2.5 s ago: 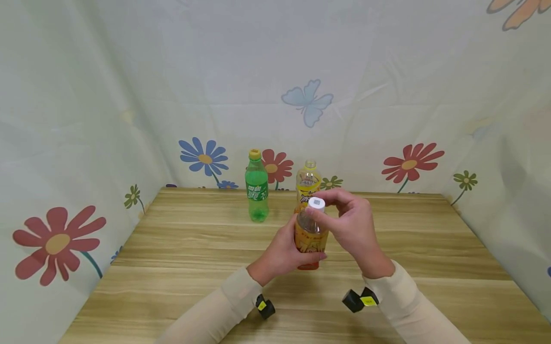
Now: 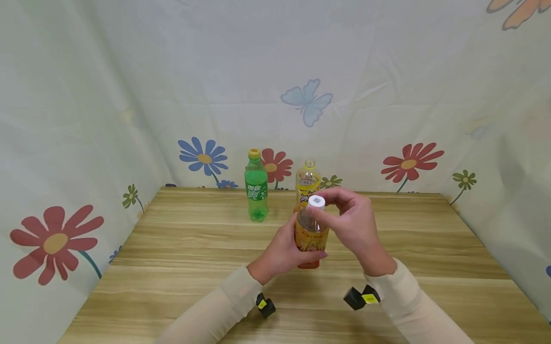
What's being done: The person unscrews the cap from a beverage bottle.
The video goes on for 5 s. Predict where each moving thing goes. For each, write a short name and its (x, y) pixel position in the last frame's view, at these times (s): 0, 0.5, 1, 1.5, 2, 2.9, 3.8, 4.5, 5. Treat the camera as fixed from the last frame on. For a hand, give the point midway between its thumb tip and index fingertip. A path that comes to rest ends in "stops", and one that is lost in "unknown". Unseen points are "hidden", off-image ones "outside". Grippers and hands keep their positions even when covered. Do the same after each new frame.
amber iced tea bottle: (312, 235) (312, 236) (313, 236) (314, 236) (314, 228) (322, 209) (341, 203) (351, 202) (353, 202)
white bottle cap: (317, 202) (318, 201) (319, 202) (324, 199) (337, 198) (353, 213) (361, 229) (358, 236) (354, 242)
left hand: (323, 229) (324, 231) (324, 231) (324, 230) (326, 223) (332, 206) (347, 199) (356, 199) (360, 200)
right hand: (315, 202) (317, 201) (317, 201) (323, 198) (335, 197) (353, 210) (360, 226) (357, 234) (353, 241)

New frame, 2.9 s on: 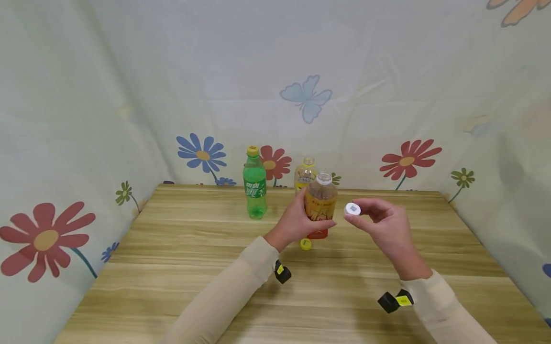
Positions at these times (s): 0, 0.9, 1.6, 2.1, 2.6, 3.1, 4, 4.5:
amber iced tea bottle: (320, 206) (339, 200) (349, 199) stops
white bottle cap: (352, 209) (360, 226) (356, 233) (353, 239) (352, 244) stops
left hand: (331, 203) (346, 196) (355, 197) (359, 198) (355, 195) (354, 197) (353, 199) (351, 200)
right hand: (352, 207) (359, 223) (356, 232) (351, 238) (350, 242) stops

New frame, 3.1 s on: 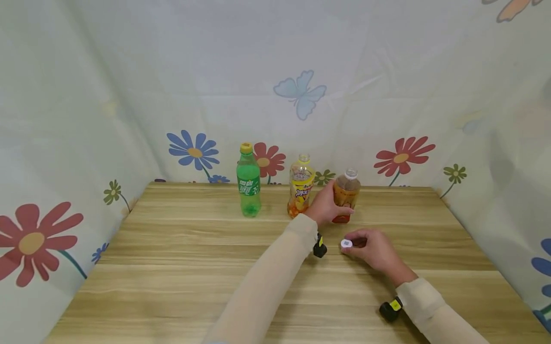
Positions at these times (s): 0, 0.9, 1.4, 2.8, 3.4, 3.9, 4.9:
left hand: (349, 194) (348, 197) (346, 198) (333, 211) (313, 214) (278, 204) (252, 182)
right hand: (345, 242) (346, 243) (346, 243) (345, 225) (326, 213) (297, 202) (261, 162)

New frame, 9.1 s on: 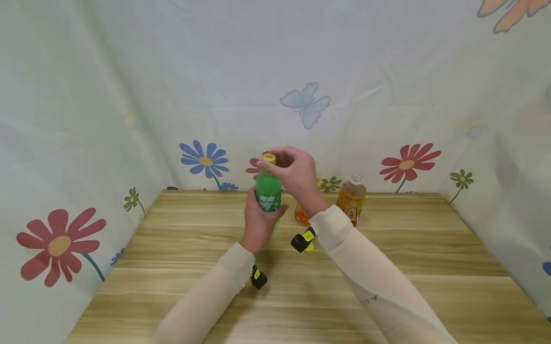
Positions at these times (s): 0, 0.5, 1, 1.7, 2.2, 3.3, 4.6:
green Sprite bottle: (269, 196) (282, 207) (298, 219) (312, 229) stops
yellow Sprite bottle cap: (269, 159) (284, 167) (302, 178) (316, 187) (316, 190) stops
left hand: (279, 194) (293, 207) (311, 217) (325, 228) stops
right hand: (266, 160) (282, 168) (300, 179) (313, 188) (313, 191) (309, 192) (314, 191)

